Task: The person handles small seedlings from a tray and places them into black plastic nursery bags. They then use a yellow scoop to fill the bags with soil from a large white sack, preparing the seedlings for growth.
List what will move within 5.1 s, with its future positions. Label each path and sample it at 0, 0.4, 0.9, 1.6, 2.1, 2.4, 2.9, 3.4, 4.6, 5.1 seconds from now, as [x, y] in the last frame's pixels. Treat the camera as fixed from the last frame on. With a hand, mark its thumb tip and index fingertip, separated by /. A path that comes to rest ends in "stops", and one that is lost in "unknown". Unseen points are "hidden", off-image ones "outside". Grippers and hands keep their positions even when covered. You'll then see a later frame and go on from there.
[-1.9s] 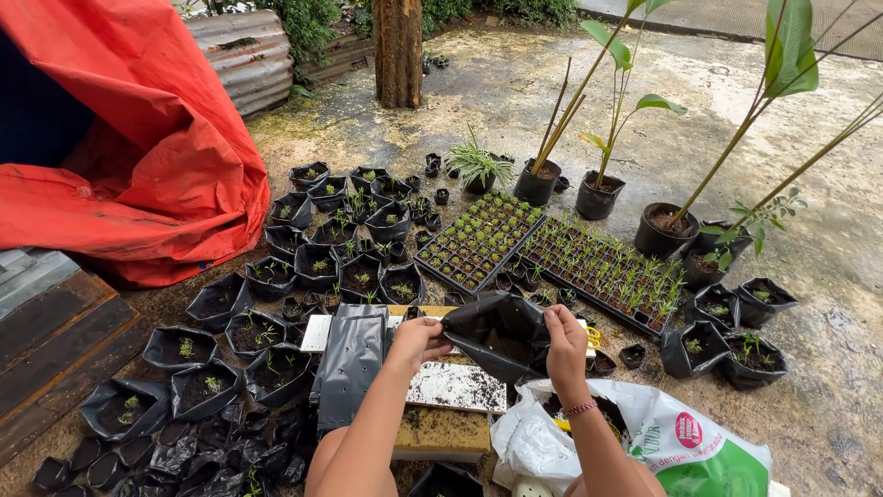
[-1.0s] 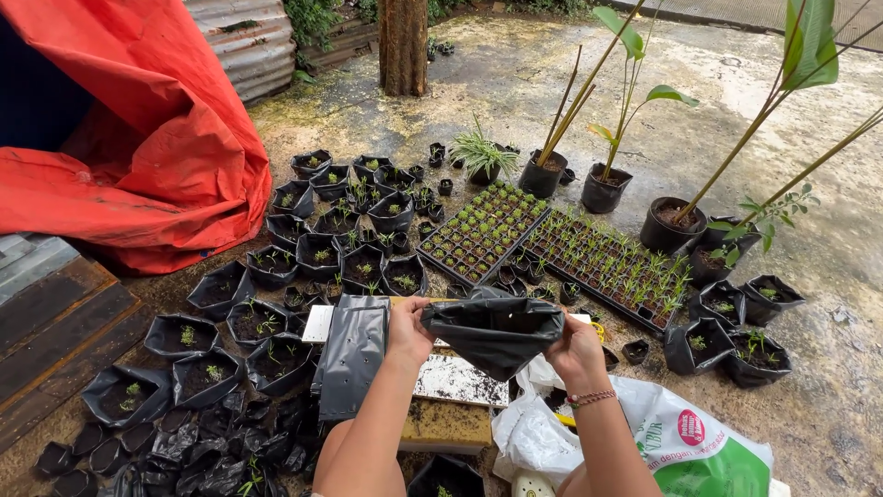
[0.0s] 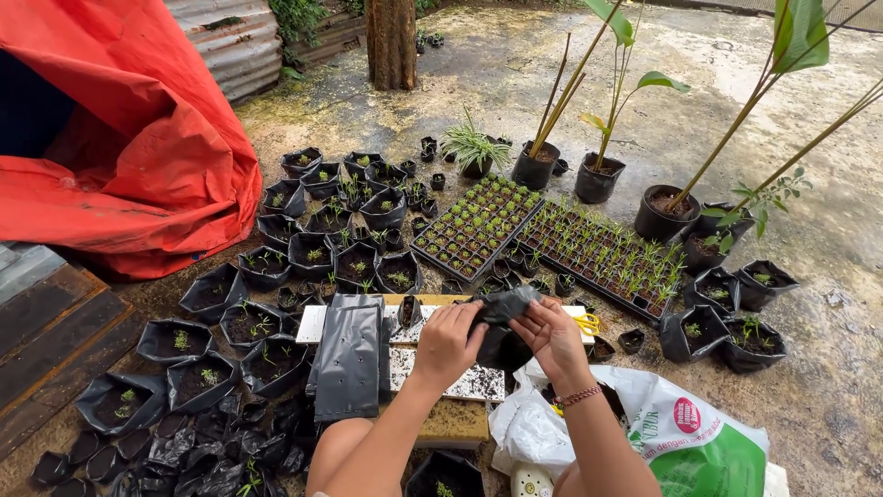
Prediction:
black plastic nursery bag: [499, 326] [487, 334] [491, 352] [489, 355] [505, 408] [493, 381] [496, 414] [491, 428] [483, 470] [471, 476]
left hand: [484, 325]/[481, 308] [461, 310]/[464, 306] [464, 321]/[468, 321] [476, 343]/[475, 337] [502, 388]/[501, 370] [478, 398]/[474, 388] [468, 395]/[450, 404] [468, 415]/[466, 413] outside/[459, 444] outside/[444, 457]
right hand: [532, 300]/[537, 302] [515, 313]/[526, 309] [505, 329]/[500, 323] [497, 339]/[489, 334] [507, 370]/[495, 370] [520, 410]/[516, 393] [531, 395]/[535, 395] [502, 452]/[506, 395] outside/[497, 471] [510, 493]/[491, 456]

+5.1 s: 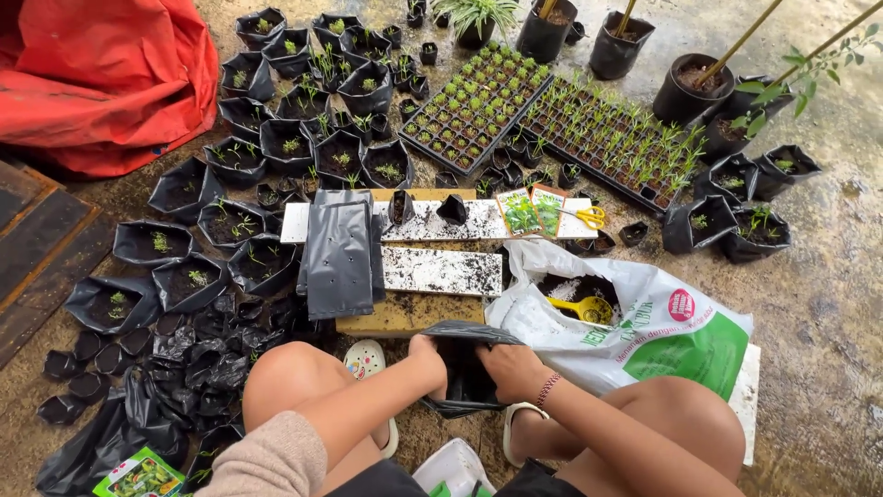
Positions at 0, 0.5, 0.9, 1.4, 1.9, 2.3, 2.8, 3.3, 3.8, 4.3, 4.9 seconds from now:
black plastic nursery bag: [465, 364] [471, 360] [475, 372] [479, 335] [427, 248] [417, 243] [422, 240] [416, 245] stops
yellow plastic scoop: [586, 309] [586, 309] [586, 309] [586, 309] [586, 309] [586, 309] [586, 309] [586, 309] [586, 309] [589, 287] [626, 302]
white and green soil sack: [629, 320] [629, 320] [629, 320] [629, 320] [629, 320] [629, 320] [629, 320] [629, 320] [624, 303] [626, 302] [633, 303]
left hand: [444, 397]/[438, 353] [445, 391]/[437, 356] [444, 397]/[451, 381] [472, 365]/[435, 372] [463, 307]/[453, 294] [455, 287]/[446, 278] [451, 255]/[444, 249] [541, 269]/[540, 266] [552, 340]/[561, 304] [561, 335]/[573, 331] [582, 349]/[596, 343]
right hand: [504, 385]/[485, 353] [499, 383]/[500, 372] [507, 388]/[514, 387] [514, 356]/[504, 354] [529, 288]/[515, 286] [581, 264]/[566, 252] [654, 254]/[645, 239] [611, 251]/[605, 250] [574, 307]/[570, 290] [586, 278]/[580, 292] [623, 309]/[625, 299]

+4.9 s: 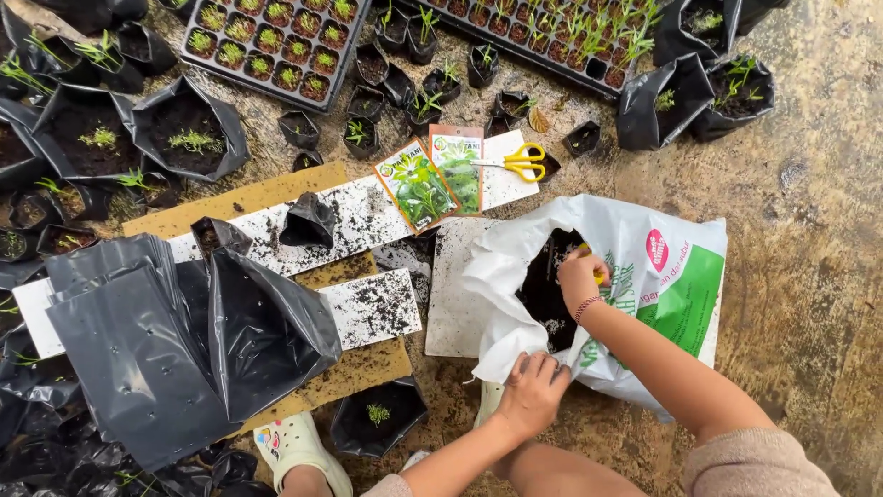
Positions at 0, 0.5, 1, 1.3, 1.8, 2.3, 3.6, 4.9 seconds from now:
yellow plastic scoop: [589, 262] [582, 288] [581, 307] [581, 289] [582, 257] hidden [514, 313] [517, 308]
white and green soil sack: [604, 294] [599, 293] [595, 295] [593, 288] [603, 289] [604, 289] [613, 302] [587, 368]
left hand: [548, 382]/[565, 371] [524, 371]/[536, 351] [522, 376]/[534, 359] [522, 374]/[531, 354] [530, 372]/[544, 364] [531, 370]/[543, 359] [521, 372]/[522, 360] [226, 381]/[185, 359]
right hand: [587, 276]/[587, 256] [582, 300]/[595, 294] [582, 310]/[587, 322] [559, 337]/[564, 345] [593, 276]/[591, 287] [556, 338]/[564, 347] [528, 319]/[519, 317] [561, 349]/[532, 335]

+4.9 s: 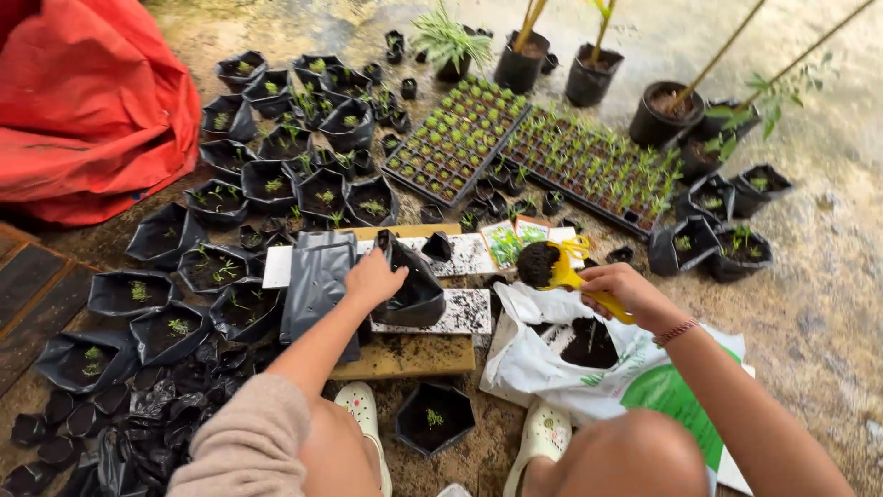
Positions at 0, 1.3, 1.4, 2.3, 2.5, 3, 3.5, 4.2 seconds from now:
yellow plastic scoop: [563, 272] [424, 292] [436, 283] [599, 329] [610, 338] [583, 379] [585, 317] [564, 361]
white and green soil sack: [621, 373] [621, 373] [621, 373] [610, 327] [614, 330] [622, 336] stops
left hand: [407, 272]/[384, 266] [397, 313]/[391, 317] [395, 314]/[390, 322] [542, 360]/[553, 339] [542, 373]/[552, 363] [551, 389]/[562, 380] [531, 380]/[542, 371] [535, 378]/[550, 365]
right hand: [585, 287]/[570, 288] [452, 317]/[440, 302] [459, 313]/[452, 296] [610, 349]/[609, 339] [615, 359]/[615, 361] [597, 372]/[598, 380] [598, 334]/[599, 334] [577, 362]/[572, 365]

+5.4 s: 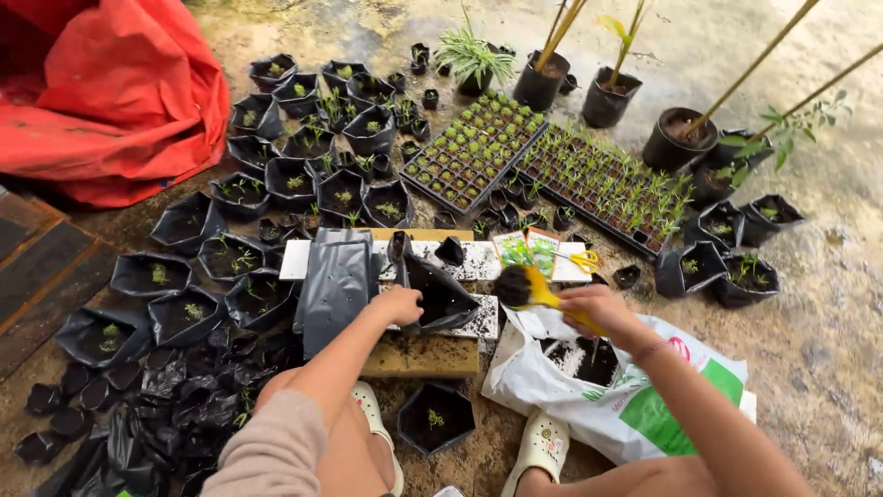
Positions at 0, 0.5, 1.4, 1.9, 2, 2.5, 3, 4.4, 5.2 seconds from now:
yellow plastic scoop: [537, 290] [423, 284] [436, 312] [582, 274] [603, 299] [622, 354] [570, 343] stops
white and green soil sack: [620, 382] [620, 382] [620, 382] [620, 382] [620, 382] [617, 367] [615, 377] [619, 357] [618, 362]
left hand: [425, 310]/[421, 301] [404, 312]/[395, 321] [402, 327]/[395, 330] [490, 339]/[489, 333] [507, 366]/[507, 358] [534, 348]/[516, 327] [544, 337]/[531, 334] [556, 323]/[560, 314] [553, 341]/[557, 331]
right hand: [561, 304]/[554, 300] [448, 312]/[439, 296] [448, 322]/[446, 324] [603, 301]/[599, 292] [623, 316]/[620, 312] [614, 382]/[616, 385] [594, 349]/[596, 355] [604, 352]/[601, 340] [613, 317]/[611, 310]

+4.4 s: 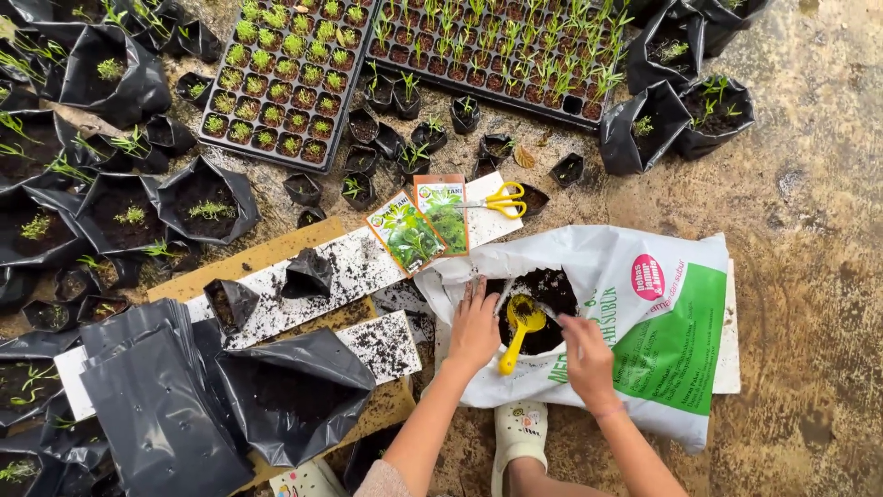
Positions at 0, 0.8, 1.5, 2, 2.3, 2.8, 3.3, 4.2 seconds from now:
yellow plastic scoop: [521, 323] [521, 323] [521, 323] [531, 309] [561, 280] [578, 310] [546, 350] [502, 348]
left hand: [496, 317]/[498, 296] [500, 337]/[500, 316] [480, 339]/[480, 331] [485, 336]/[436, 317] [489, 343]/[473, 338] [489, 335]/[464, 325] [489, 356]/[468, 351] [494, 355]/[488, 353]
right hand: [567, 331]/[559, 317] [569, 293]/[562, 279] [530, 294]/[526, 289] [529, 333]/[541, 337] [575, 294]/[580, 291] [585, 318]/[589, 318] [557, 349]/[562, 353] [514, 357]/[532, 359]

